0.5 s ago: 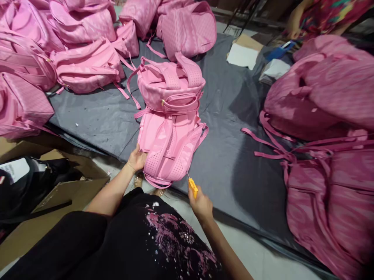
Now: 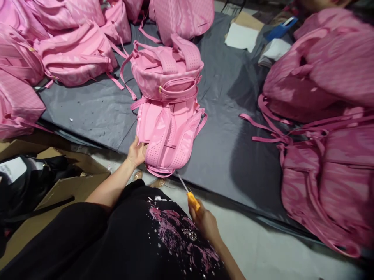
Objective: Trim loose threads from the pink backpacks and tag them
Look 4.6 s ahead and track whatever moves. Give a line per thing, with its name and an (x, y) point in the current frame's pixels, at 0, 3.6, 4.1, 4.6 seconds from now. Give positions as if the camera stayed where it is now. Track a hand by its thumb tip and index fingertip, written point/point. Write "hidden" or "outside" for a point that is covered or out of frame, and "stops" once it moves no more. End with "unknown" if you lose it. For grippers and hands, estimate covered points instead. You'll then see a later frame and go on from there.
yellow air blow gun: (193, 201) hidden (235, 162) (223, 146)
pink backpack: (168, 136) (245, 121) (234, 120) (242, 119)
left hand: (178, 133)/(191, 135) (302, 133)/(283, 131) (285, 132)/(272, 131) (302, 138)/(284, 135)

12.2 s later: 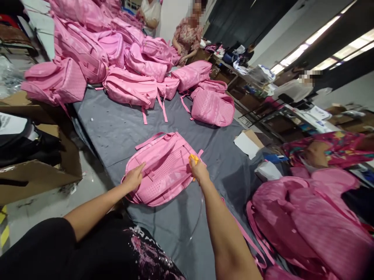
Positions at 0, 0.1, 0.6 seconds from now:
yellow air blow gun: (193, 160) (176, 174) (188, 175)
left hand: (182, 170)/(185, 161) (176, 161)/(178, 161) (187, 175)/(192, 169)
right hand: (228, 158)/(230, 164) (213, 167)/(215, 173) (222, 171)/(225, 174)

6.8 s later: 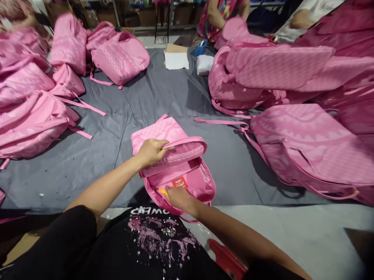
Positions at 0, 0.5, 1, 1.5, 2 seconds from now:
yellow air blow gun: (164, 192) (194, 163) (182, 184) (179, 182) (197, 190)
pink backpack: (172, 162) (164, 167) (164, 164) (165, 153) (159, 159)
left hand: (210, 146)/(206, 151) (205, 142)/(197, 151) (208, 145)/(201, 153) (211, 141)/(204, 148) (211, 147)/(203, 153)
right hand: (210, 194)/(211, 191) (235, 159)/(238, 161) (222, 175)/(219, 186) (214, 183)/(216, 192) (237, 195)/(242, 201)

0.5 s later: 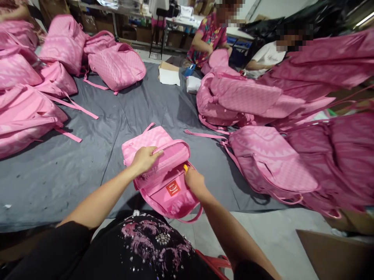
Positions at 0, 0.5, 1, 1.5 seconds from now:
yellow air blow gun: (186, 168) (174, 189) (172, 187) (190, 195)
pink backpack: (161, 171) (161, 168) (163, 157) (155, 163)
left hand: (202, 148)/(194, 156) (205, 151)/(197, 158) (208, 148)/(201, 154) (208, 153)/(200, 158)
right hand: (226, 166)/(228, 167) (214, 180)/(211, 191) (207, 188)/(208, 197) (227, 200)/(232, 206)

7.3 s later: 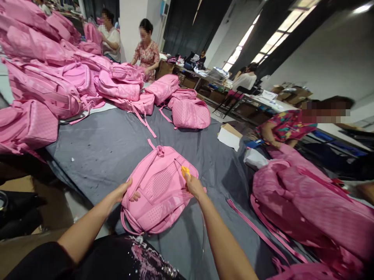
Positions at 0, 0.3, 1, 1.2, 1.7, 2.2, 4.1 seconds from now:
yellow air blow gun: (186, 172) (179, 178) (195, 185) (195, 207) (195, 244) (185, 250) (172, 219)
right hand: (223, 172)/(223, 182) (208, 174)/(214, 183) (228, 185)/(234, 196) (239, 195)/(245, 207) (252, 236)/(255, 250) (237, 264)/(237, 272) (214, 254)/(213, 258)

